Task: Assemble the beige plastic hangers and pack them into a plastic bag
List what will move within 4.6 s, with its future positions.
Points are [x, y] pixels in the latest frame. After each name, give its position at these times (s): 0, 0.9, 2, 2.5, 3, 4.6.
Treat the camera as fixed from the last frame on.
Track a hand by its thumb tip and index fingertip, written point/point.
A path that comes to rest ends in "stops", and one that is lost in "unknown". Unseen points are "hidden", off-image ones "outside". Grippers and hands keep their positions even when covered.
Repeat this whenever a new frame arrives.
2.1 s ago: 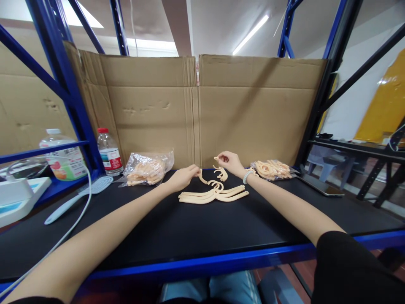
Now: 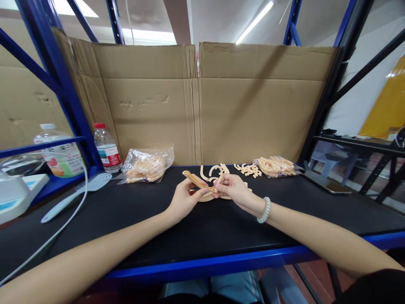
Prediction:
beige hanger arm: [197, 180] [190, 174] [188, 175] [188, 179] [189, 180] [202, 202]
beige hanger hook: [215, 171] [206, 169] [203, 170] [200, 177] [201, 181] [218, 183]
beige hanger arm: hidden [224, 170] [218, 159] [218, 167] [215, 171] [232, 198]
left hand: [211, 189]/[206, 187] [210, 187]/[206, 183] [210, 188]/[207, 185] [211, 191]/[207, 189] [212, 195]/[208, 192] [193, 203]/[192, 200]
right hand: [211, 187]/[218, 188] [227, 161]/[223, 171] [224, 166]/[224, 167] [214, 184]/[213, 180] [212, 189]/[212, 184] [244, 196]/[244, 193]

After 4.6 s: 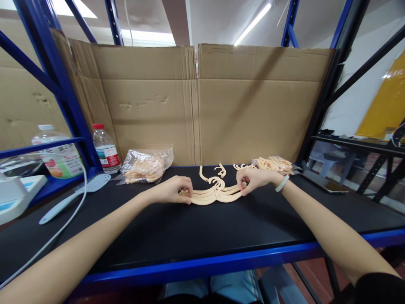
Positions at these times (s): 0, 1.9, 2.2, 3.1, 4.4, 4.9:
beige hanger arm: [202, 175] [202, 175] [202, 175] [202, 174] [197, 171] [190, 168]
beige hanger hook: [220, 171] [220, 171] [220, 171] [217, 169] [222, 166] [225, 164]
left hand: [193, 203]/[191, 201] [196, 192]/[197, 188] [196, 191]/[197, 187] [206, 173]/[197, 173] [198, 173]/[195, 174] [195, 173]/[191, 172]

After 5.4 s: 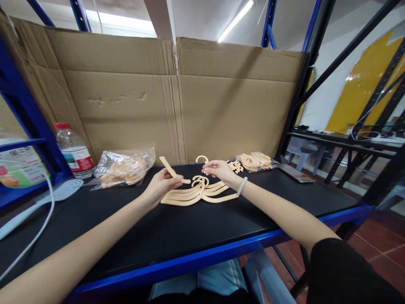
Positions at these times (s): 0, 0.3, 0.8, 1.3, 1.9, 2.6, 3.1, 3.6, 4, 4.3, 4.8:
beige hanger arm: [172, 172] [170, 175] [173, 183] [177, 187] [175, 185] [177, 186] [176, 184] [175, 183] [176, 179] [174, 179] [170, 178]
beige hanger hook: [203, 161] [202, 160] [200, 167] [194, 172] [193, 171] [191, 174] [192, 174] [193, 173] [191, 174] [189, 173] [186, 170]
left hand: [184, 178]/[177, 174] [186, 181]/[177, 177] [191, 187]/[183, 185] [194, 190]/[185, 189] [195, 188]/[186, 187] [195, 192]/[187, 190] [195, 191]/[186, 188] [195, 189]/[184, 188] [193, 188]/[186, 182] [195, 189]/[188, 183] [190, 185]/[188, 181]
right hand: [203, 171]/[204, 168] [203, 171]/[205, 164] [199, 178]/[200, 177] [196, 181]/[198, 181] [194, 182]/[198, 181] [195, 186]/[198, 184] [193, 186]/[197, 183] [194, 183]/[197, 181] [193, 185]/[197, 184] [190, 185]/[194, 182] [215, 171]/[207, 170]

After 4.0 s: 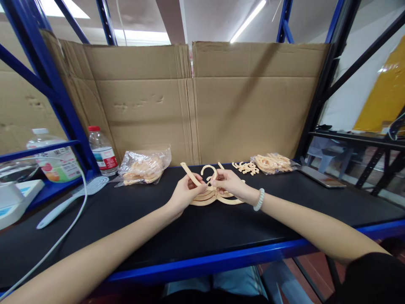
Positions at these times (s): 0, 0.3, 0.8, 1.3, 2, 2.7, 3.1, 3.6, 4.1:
beige hanger hook: [209, 171] [208, 171] [204, 168] [198, 169] [202, 169] [203, 176] [203, 178] [201, 177] [201, 175]
left hand: [209, 186]/[202, 181] [211, 188]/[204, 181] [206, 184]/[204, 180] [206, 183]/[206, 180] [211, 186]/[206, 182] [212, 191]/[208, 188] [213, 194]/[209, 190] [213, 194]/[207, 191] [212, 192]/[205, 188]
right hand: [208, 184]/[213, 183] [206, 183]/[209, 181] [230, 171]/[221, 170] [228, 164]/[226, 166] [220, 179]/[224, 173] [214, 184]/[212, 181] [213, 187]/[211, 183] [213, 191]/[212, 185] [210, 193]/[212, 189]

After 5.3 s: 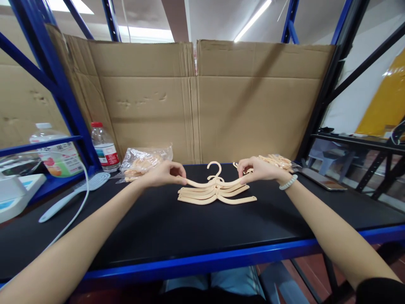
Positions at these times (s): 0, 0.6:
beige hanger hook: [215, 168] [215, 180]
left hand: [188, 184]/[185, 182] [190, 205]/[185, 202]
right hand: [241, 184]/[243, 180] [241, 202]/[244, 199]

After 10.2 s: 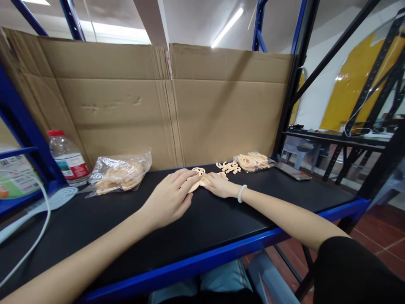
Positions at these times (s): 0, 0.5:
left hand: [191, 195]/[196, 183] [183, 192]/[186, 190]
right hand: [204, 185]/[202, 176] [212, 173]/[207, 168]

